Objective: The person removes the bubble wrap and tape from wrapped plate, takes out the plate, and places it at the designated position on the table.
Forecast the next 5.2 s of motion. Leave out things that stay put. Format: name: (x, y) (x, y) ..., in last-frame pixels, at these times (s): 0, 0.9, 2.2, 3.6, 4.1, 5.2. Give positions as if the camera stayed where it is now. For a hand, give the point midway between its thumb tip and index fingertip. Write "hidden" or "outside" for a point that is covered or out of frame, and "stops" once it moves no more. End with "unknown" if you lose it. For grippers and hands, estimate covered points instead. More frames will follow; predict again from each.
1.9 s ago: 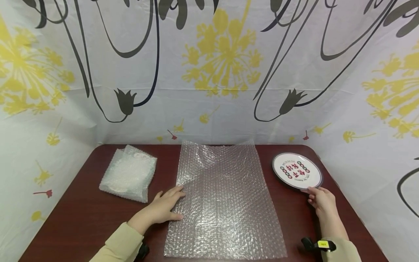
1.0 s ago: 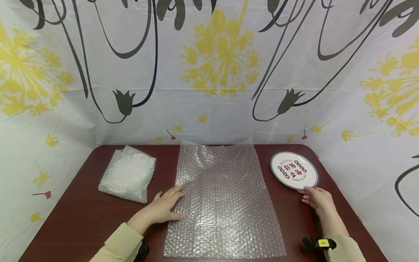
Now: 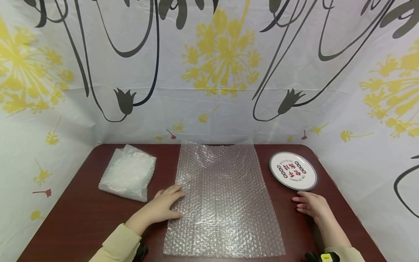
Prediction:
left hand: (188, 204) (179, 196) (133, 173) (103, 168) stops
right hand: (302, 193) (282, 168) (217, 166) (183, 167) (173, 167) (166, 164)

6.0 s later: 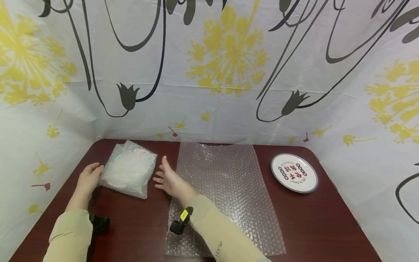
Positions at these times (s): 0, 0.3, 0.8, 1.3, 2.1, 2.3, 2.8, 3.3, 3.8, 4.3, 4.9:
taped bubble wrap piece: (129, 169) (129, 169) (129, 170) (128, 172) (127, 173) (127, 173) (128, 170) (132, 168) (135, 168) (144, 165) (153, 167)
white plate with teal lettered rim: (130, 168) (130, 168) (129, 169) (128, 171) (127, 173) (128, 173) (129, 169) (132, 167) (136, 167) (144, 165) (153, 166)

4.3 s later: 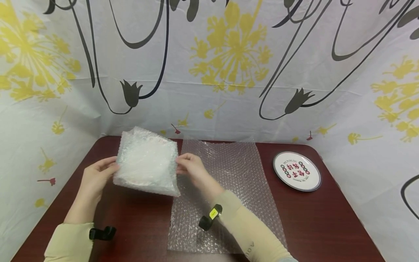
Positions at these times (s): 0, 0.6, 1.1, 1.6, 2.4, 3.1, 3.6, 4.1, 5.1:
taped bubble wrap piece: (147, 162) (156, 164) (171, 163) (184, 171) (204, 180) (215, 179) (218, 181) stops
white plate with teal lettered rim: (147, 162) (156, 163) (171, 163) (184, 170) (204, 178) (215, 178) (218, 179) stops
left hand: (121, 160) (131, 163) (145, 163) (159, 169) (179, 176) (191, 177) (196, 178) stops
right hand: (179, 161) (189, 161) (203, 162) (217, 170) (237, 181) (247, 182) stops

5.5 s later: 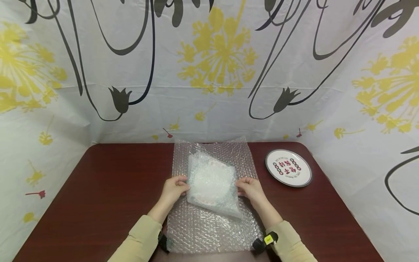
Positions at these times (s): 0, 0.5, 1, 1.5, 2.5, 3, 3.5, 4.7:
right hand: (240, 183) (239, 183) (236, 188) (235, 192) stops

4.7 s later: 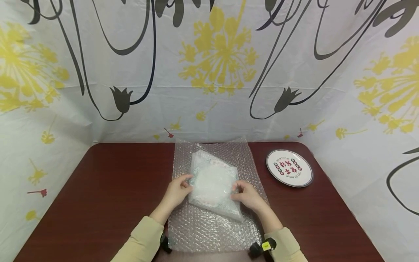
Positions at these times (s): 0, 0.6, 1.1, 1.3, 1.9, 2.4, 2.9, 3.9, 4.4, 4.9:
taped bubble wrap piece: (214, 184) (214, 184) (214, 185) (214, 185) (213, 184) (213, 184) (213, 184) (206, 183) (203, 183) (200, 183)
left hand: (196, 181) (196, 182) (196, 182) (197, 182) (202, 189) (198, 186) (196, 185) (182, 189) (177, 190) (175, 193)
right hand: (236, 194) (237, 194) (238, 193) (237, 192) (236, 187) stops

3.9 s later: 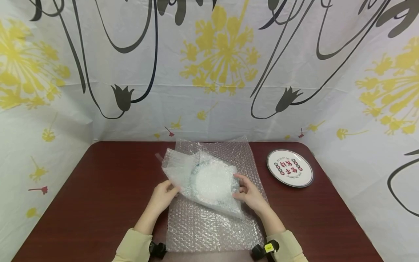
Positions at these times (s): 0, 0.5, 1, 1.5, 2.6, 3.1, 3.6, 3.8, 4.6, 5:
taped bubble wrap piece: (206, 182) (203, 182) (201, 182) (200, 182) (200, 185) (199, 188) (196, 200) (196, 200) (197, 201) (199, 202)
left hand: (183, 188) (178, 189) (175, 192) (173, 194) (168, 188) (163, 182) (164, 192) (164, 195) stops
right hand: (237, 184) (238, 186) (237, 187) (236, 189) (231, 198) (228, 204) (228, 204) (228, 202) (240, 190) (252, 187)

